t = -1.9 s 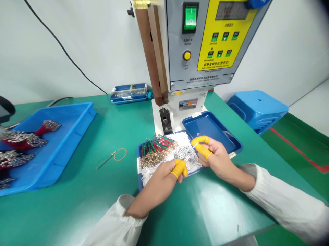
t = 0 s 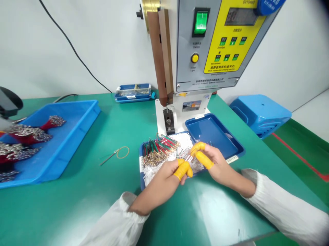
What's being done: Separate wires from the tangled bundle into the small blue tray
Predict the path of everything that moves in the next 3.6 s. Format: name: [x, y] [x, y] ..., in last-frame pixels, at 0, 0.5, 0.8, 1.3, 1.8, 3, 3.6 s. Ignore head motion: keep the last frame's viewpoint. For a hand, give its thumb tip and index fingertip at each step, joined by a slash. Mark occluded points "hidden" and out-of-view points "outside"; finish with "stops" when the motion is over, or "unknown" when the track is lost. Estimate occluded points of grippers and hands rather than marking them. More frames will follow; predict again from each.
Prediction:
small bunch of white-sleeved wires: [189, 159] [189, 169] [194, 165] [193, 166] [191, 164] [194, 156] [219, 149]
left hand: [184, 172]/[185, 182] [192, 179]/[197, 188] [193, 171]/[191, 188] [191, 170]/[190, 184] [194, 171]/[191, 179] [182, 175]/[186, 181] [184, 159]/[183, 176]
right hand: [195, 154]/[194, 158] [193, 164]/[201, 176] [195, 159]/[205, 170] [194, 161]/[199, 173] [200, 156]/[208, 166] [198, 150]/[200, 156] [224, 144]/[222, 147]

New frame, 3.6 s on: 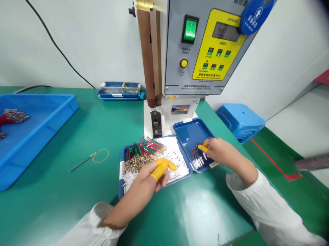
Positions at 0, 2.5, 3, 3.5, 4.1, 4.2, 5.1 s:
small bunch of white-sleeved wires: [204, 154] hidden hidden hidden hidden hidden [197, 155]
tangled clump of red and green white-sleeved wires: hidden hidden [164, 164] [168, 163] [170, 162] [170, 162] [178, 176]
left hand: [168, 166]/[167, 183] [118, 167]/[155, 169] [130, 158]/[152, 171] [165, 171]/[167, 161] [163, 176]/[160, 186] [163, 177]/[160, 187] [179, 185]/[165, 200]

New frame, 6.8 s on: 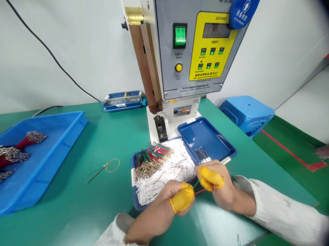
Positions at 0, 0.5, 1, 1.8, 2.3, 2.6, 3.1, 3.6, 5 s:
tangled clump of red and green white-sleeved wires: [196, 187] [194, 191] [196, 196] [170, 172] [168, 168] [167, 166] [172, 165] [180, 159] [181, 158]
left hand: [192, 194]/[181, 212] [191, 193]/[182, 211] [200, 204]/[184, 218] [167, 170]/[159, 190] [172, 183]/[167, 187] [171, 177]/[164, 184] [167, 166]/[160, 181] [168, 168]/[160, 186] [175, 174]/[171, 190]
right hand: [208, 174]/[215, 191] [200, 184]/[209, 193] [209, 194]/[216, 198] [192, 155]/[185, 151] [183, 150]/[182, 148] [184, 153]/[182, 151] [180, 152]/[182, 151] [186, 148]/[187, 137] [186, 145]/[189, 138]

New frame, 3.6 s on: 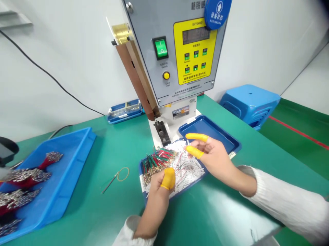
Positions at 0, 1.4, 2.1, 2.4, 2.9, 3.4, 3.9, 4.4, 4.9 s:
left hand: [173, 171]/[168, 189] [181, 176]/[179, 193] [183, 177]/[181, 193] [182, 177]/[181, 192] [182, 176]/[182, 192] [182, 177]/[182, 192] [181, 178]/[181, 193] [181, 176]/[182, 193] [183, 175]/[182, 193]

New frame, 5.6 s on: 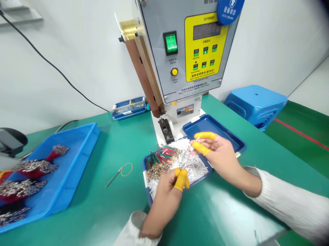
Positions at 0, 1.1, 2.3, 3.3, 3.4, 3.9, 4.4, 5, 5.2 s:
left hand: [186, 176]/[186, 191] [182, 177]/[184, 187] [180, 176]/[174, 195] [182, 175]/[174, 194] [181, 175]/[174, 194] [183, 175]/[175, 194] [183, 176]/[175, 194] [184, 174]/[180, 190] [182, 172]/[184, 185]
right hand: [193, 145]/[196, 139] [188, 154]/[189, 146] [189, 151]/[186, 146] [191, 151]/[187, 149] [191, 154]/[185, 150] [191, 154]/[186, 151] [191, 153]/[189, 154] [192, 153]/[183, 149] [197, 154]/[185, 149]

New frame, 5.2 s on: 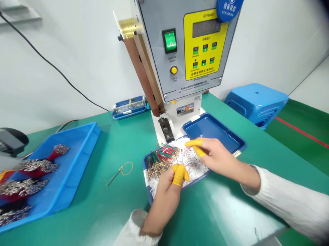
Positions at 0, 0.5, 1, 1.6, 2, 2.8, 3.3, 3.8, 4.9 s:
tangled clump of red and green white-sleeved wires: [182, 158] [182, 160] [184, 161] [188, 163] [188, 162] [187, 162] [187, 162] [188, 161] [190, 168]
left hand: [183, 171]/[185, 184] [185, 175]/[187, 185] [186, 177]/[189, 187] [190, 181]/[188, 194] [189, 181]/[187, 195] [190, 180]/[191, 195] [189, 180]/[192, 191] [190, 178]/[193, 188] [189, 184]/[194, 192]
right hand: [197, 153]/[185, 148] [196, 157]/[189, 157] [193, 150]/[188, 153] [189, 151]/[188, 144] [189, 149]/[188, 143] [191, 152]/[189, 149] [190, 153]/[182, 144] [192, 144]/[189, 141] [185, 163]/[186, 163]

